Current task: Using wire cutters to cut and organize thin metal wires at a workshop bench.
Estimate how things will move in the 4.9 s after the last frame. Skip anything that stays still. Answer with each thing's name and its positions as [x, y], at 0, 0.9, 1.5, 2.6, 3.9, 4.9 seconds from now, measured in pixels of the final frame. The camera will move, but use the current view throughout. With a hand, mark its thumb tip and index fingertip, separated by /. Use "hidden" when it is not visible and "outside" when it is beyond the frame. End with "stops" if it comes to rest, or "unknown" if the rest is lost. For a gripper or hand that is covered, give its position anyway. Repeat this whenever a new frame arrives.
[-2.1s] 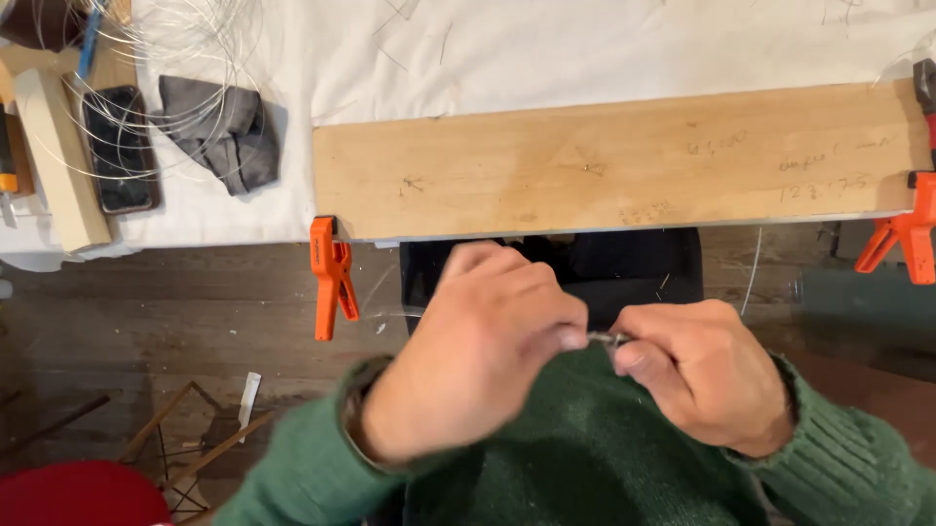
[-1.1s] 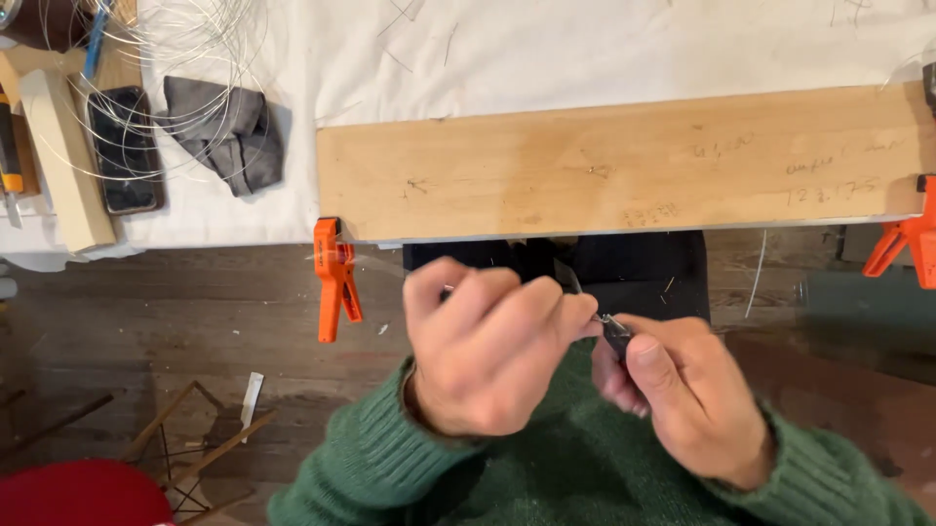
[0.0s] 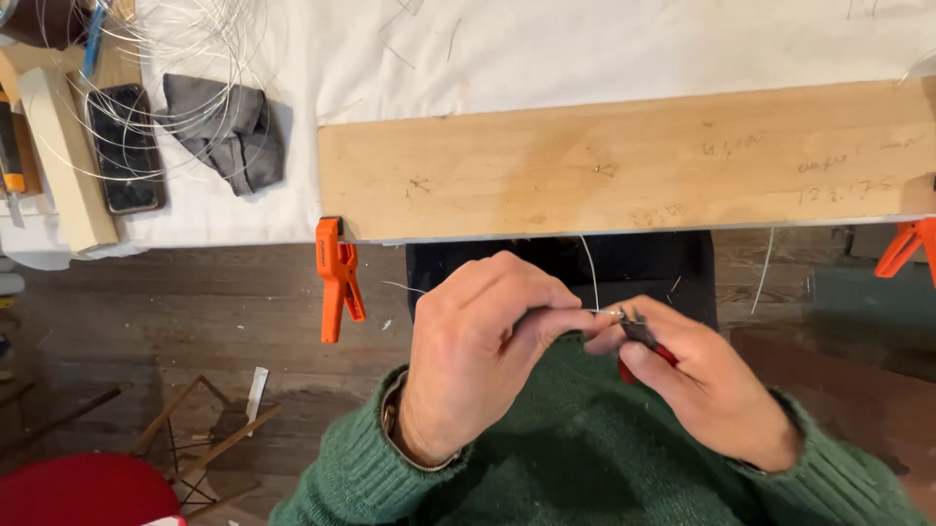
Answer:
red-handled needle-nose pliers: [641, 335] [632, 346] [629, 318] [761, 260] [654, 367] [657, 342]
thin silver wire piece: [585, 310] [596, 333] [493, 260] [583, 322] [595, 356] [593, 312]
left hand: [584, 314]/[568, 300] [604, 346]/[579, 335] [489, 279]/[487, 277] [566, 329]/[565, 311] [597, 404]/[625, 346] [562, 319]/[563, 298]
right hand: [622, 351]/[597, 345] [601, 363]/[613, 344] [599, 331]/[595, 321] [705, 294]/[680, 277] [620, 363]/[611, 350] [623, 340]/[627, 341]

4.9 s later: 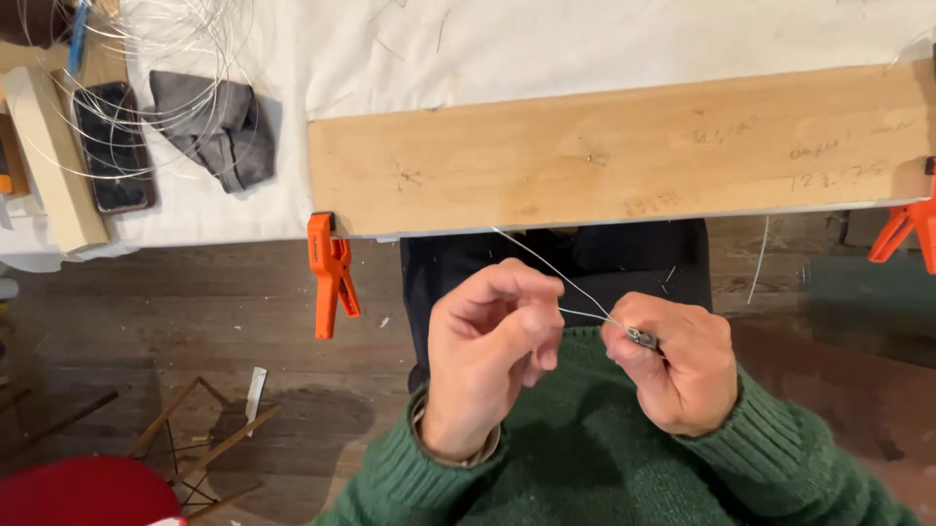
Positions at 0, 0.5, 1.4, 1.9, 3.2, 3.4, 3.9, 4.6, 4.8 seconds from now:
red-handled needle-nose pliers: [645, 340] [676, 247] [622, 355] [603, 354] [606, 340] [608, 341] [595, 344] [607, 337] [601, 361]
thin silver wire piece: [581, 311] [626, 291] [594, 368] [561, 318] [566, 339] [491, 329] [476, 327] [479, 330] [457, 341]
left hand: [550, 320]/[550, 299] [554, 440]/[527, 458] [593, 355]/[585, 339] [585, 367]/[562, 329] [561, 347]/[558, 335] [524, 338]/[544, 329] [549, 330]/[537, 324] [518, 339]/[541, 319] [542, 344]/[542, 333]
right hand: [611, 339]/[616, 340] [634, 270]/[632, 290] [593, 365]/[585, 351] [612, 367]/[572, 384] [592, 351]/[605, 349] [601, 351]/[606, 355] [607, 350]/[585, 393] [598, 346]/[605, 367] [595, 368]/[593, 385]

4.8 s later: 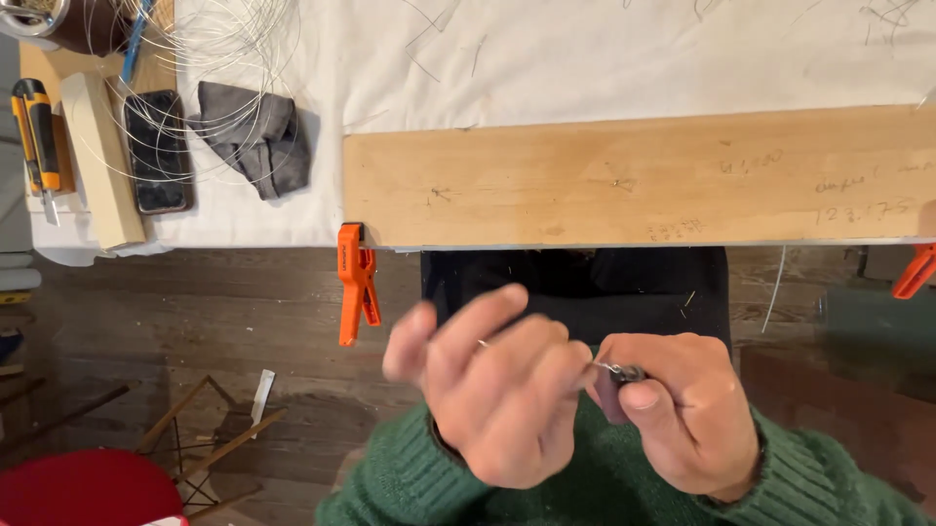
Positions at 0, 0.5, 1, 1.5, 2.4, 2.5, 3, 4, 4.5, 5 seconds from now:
red-handled needle-nose pliers: [630, 376] [637, 355] [644, 347] [676, 303] [626, 373] [628, 377] [626, 329] hidden hidden outside
thin silver wire piece: [490, 345] [510, 336] [560, 328] [595, 334] [572, 357] [575, 362] [581, 336] hidden hidden hidden
left hand: [579, 354]/[582, 343] [589, 347]/[588, 325] [591, 354]/[587, 259] [584, 343]/[598, 253] [596, 380]/[627, 302] [595, 384]/[631, 309] [569, 344]/[571, 324] [494, 175]/[459, 129] [492, 169]/[464, 136] [496, 166]/[478, 135]
right hand: [628, 382]/[618, 399] [656, 365]/[624, 413] [641, 361]/[633, 373] [648, 329]/[625, 321] [618, 378]/[607, 345] [621, 383]/[613, 351] [591, 342]/[590, 332] unknown

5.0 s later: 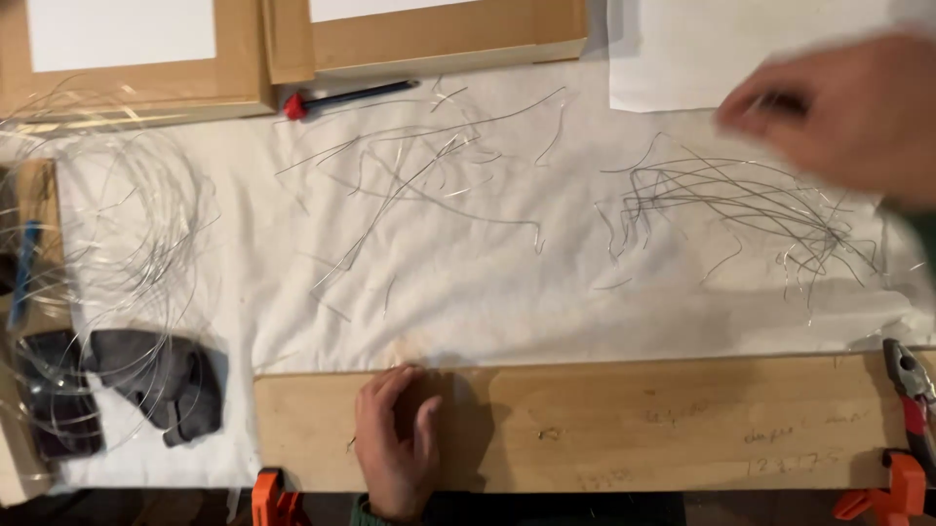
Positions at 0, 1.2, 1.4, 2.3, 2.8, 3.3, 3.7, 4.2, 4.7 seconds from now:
red-handled needle-nose pliers: [782, 104] [907, 322] [602, 525] outside outside outside outside outside outside
thin silver wire piece: hidden [772, 285] [562, 474] outside outside outside outside outside outside
left hand: [429, 395]/[406, 369] [425, 456]/[425, 441] outside outside outside outside outside outside outside
right hand: [768, 149]/[774, 117] [816, 277]/[818, 280] [554, 515]/[555, 512] outside outside outside outside outside outside

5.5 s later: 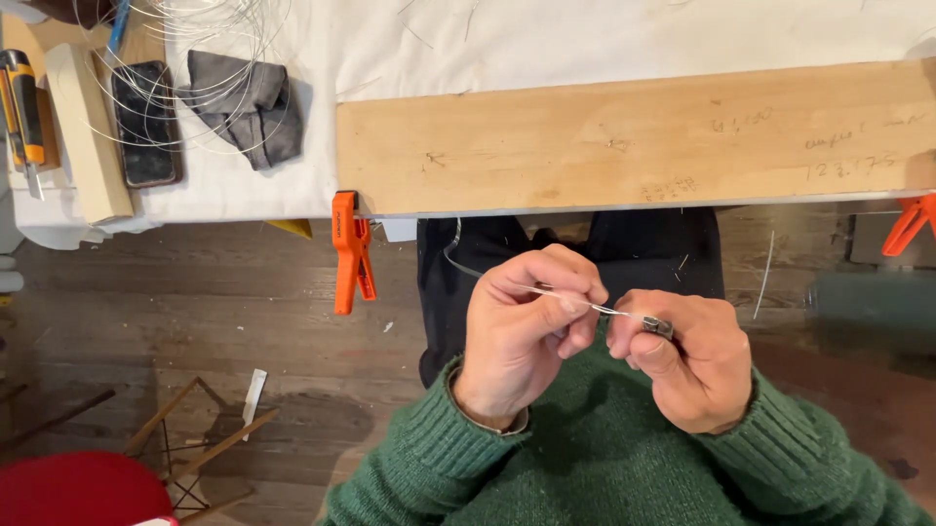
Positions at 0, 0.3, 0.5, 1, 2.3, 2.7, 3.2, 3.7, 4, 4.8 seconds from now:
red-handled needle-nose pliers: [657, 327] [641, 265] [644, 267] [652, 271] [651, 289] [646, 288] [634, 300] [626, 307] stops
thin silver wire piece: [534, 289] [575, 237] [538, 260] [542, 253] [622, 284] [603, 256] [598, 303] [601, 295] [579, 256] [601, 299]
left hand: [576, 294]/[577, 288] [577, 309]/[574, 307] [548, 387]/[546, 384] [532, 317]/[541, 292] [592, 293]/[601, 264] [592, 278]/[599, 284] [585, 299]/[589, 291] [597, 303]/[582, 298] [572, 297]/[580, 265] [599, 307]/[589, 301]
right hand: [636, 337]/[625, 343] [615, 268]/[621, 273] [597, 248]/[601, 263] [628, 276]/[619, 293] [637, 293]/[643, 283] [646, 292]/[618, 306] [621, 321]/[638, 292] [623, 312]/[615, 311] [641, 315]/[609, 329] [629, 314]/[617, 314]

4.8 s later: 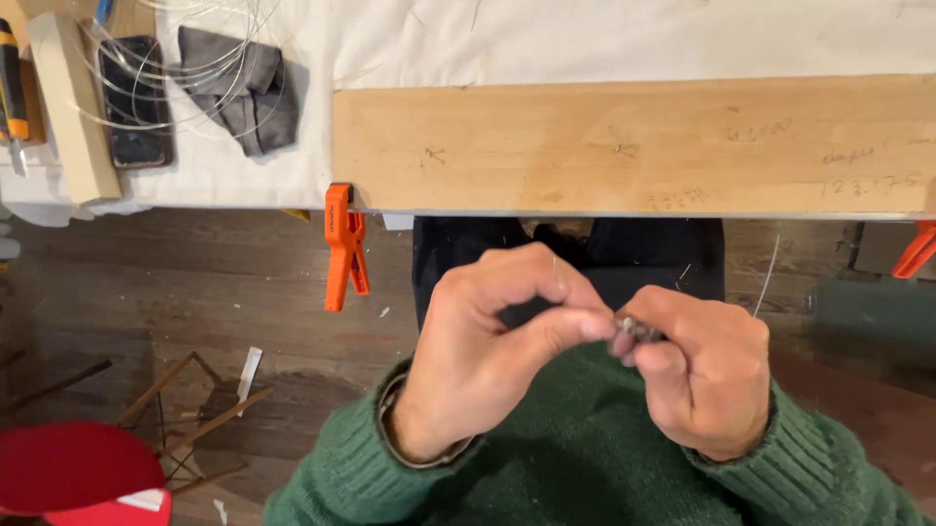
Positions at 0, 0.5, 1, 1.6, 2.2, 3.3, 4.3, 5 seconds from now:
red-handled needle-nose pliers: [638, 330] [641, 339] [644, 329] [636, 336] [618, 340] [652, 270] [676, 294] [718, 268]
thin silver wire piece: [610, 321] [530, 311] [584, 314] [582, 332] [599, 338] [593, 325] [532, 280] [586, 333]
left hand: [608, 333]/[598, 326] [604, 327]/[603, 304] [601, 330]/[610, 260] [603, 351]/[633, 287] [598, 347]/[627, 289] [587, 338]/[591, 315] [440, 293]/[432, 288] [447, 325]/[441, 328]
right hand: [639, 339]/[624, 332] [654, 344]/[617, 378] [640, 351]/[624, 341] [606, 355]/[597, 317] [624, 358]/[613, 321] [625, 286]/[622, 297] [672, 312]/[629, 288] [708, 268]/[680, 287]

